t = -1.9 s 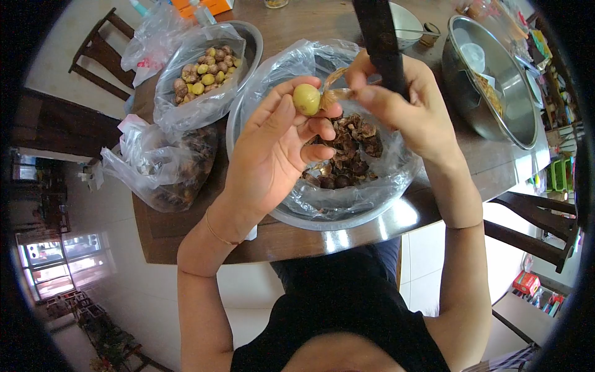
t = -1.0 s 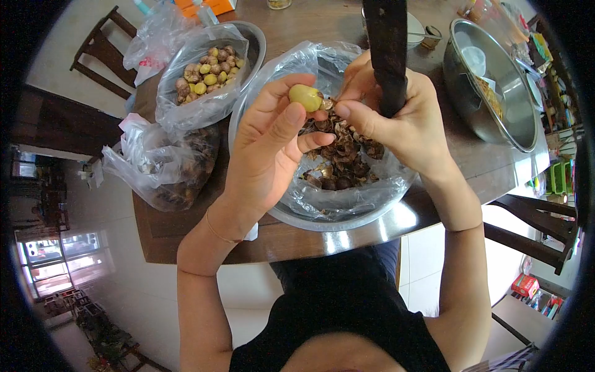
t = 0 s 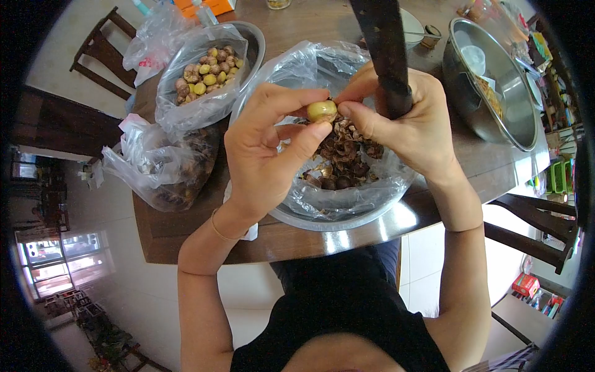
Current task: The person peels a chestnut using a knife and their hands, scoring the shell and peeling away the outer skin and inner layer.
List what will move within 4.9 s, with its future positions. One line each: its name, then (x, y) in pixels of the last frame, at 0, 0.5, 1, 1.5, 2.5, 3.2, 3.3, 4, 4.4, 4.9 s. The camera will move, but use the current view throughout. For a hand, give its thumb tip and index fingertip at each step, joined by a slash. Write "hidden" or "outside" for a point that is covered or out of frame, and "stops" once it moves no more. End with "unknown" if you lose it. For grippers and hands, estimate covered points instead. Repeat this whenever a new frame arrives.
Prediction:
yellow peeled chestnut: (322, 111) (324, 114) (315, 106) (318, 109) (316, 103) (308, 94) (305, 93) (315, 112) (321, 118) (315, 111)
black kitchen knife: (386, 50) (381, 52) (393, 47) (390, 49) (398, 38) (388, 37) (371, 35) (385, 48) (386, 53) (404, 51)
left hand: (321, 126)/(323, 95) (324, 129)/(324, 97) (303, 123)/(317, 85) (313, 116)/(320, 90) (305, 118)/(306, 80) (300, 107)/(305, 75) (296, 104)/(302, 74) (313, 127)/(308, 94) (318, 135)/(315, 110) (312, 128)/(308, 92)
right hand: (350, 110)/(353, 104) (347, 114)/(354, 105) (354, 102)/(356, 98) (337, 123)/(336, 95) (361, 90)/(352, 72) (356, 94)/(369, 92) (353, 88)/(363, 90) (343, 111)/(346, 109) (343, 120)/(348, 119) (346, 114)/(349, 112)

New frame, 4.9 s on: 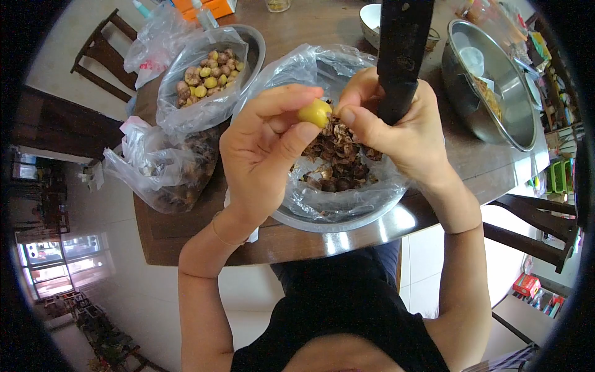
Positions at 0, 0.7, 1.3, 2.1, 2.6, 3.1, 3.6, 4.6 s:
black kitchen knife: (402, 54) (387, 53) (364, 54) (373, 53) (385, 50) (377, 53) (378, 52) (384, 55)
left hand: (312, 130)/(308, 94) (305, 126)/(297, 89) (314, 130)/(300, 99) (317, 130)/(314, 101) (301, 122)/(303, 83) (316, 132)/(307, 103) (317, 137)/(313, 118) (315, 134)/(305, 100)
right hand: (345, 116)/(348, 114) (351, 114)/(353, 113) (341, 121)/(345, 111) (342, 118)/(350, 119) (350, 100)/(348, 103) (336, 118)/(338, 119) (338, 120)/(340, 120) (338, 126)/(339, 117)

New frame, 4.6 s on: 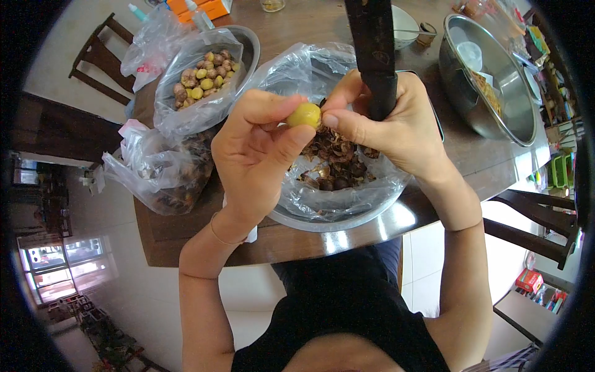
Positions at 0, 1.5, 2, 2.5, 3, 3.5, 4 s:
left hand: (306, 133)/(295, 100) (281, 115)/(302, 88) (291, 119)/(300, 86) (309, 136)/(297, 93) (307, 132)/(299, 101) (312, 136)/(305, 112) (298, 128)/(287, 92)
right hand: (330, 124)/(331, 115) (349, 103)/(343, 102) (347, 103)/(343, 109) (351, 114)/(349, 122) (329, 118)/(330, 114) (335, 116)/(335, 117) (332, 112)/(333, 104)

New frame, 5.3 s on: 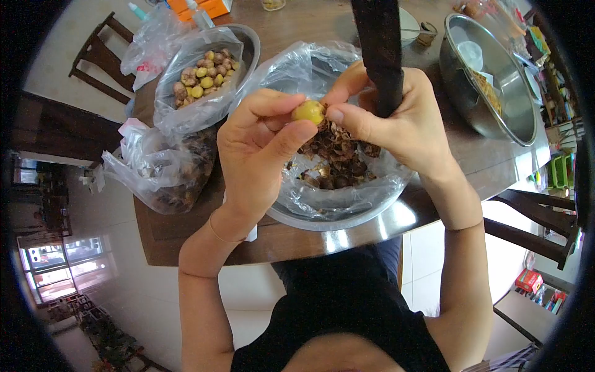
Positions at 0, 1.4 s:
black kitchen knife: (381, 50) (362, 54)

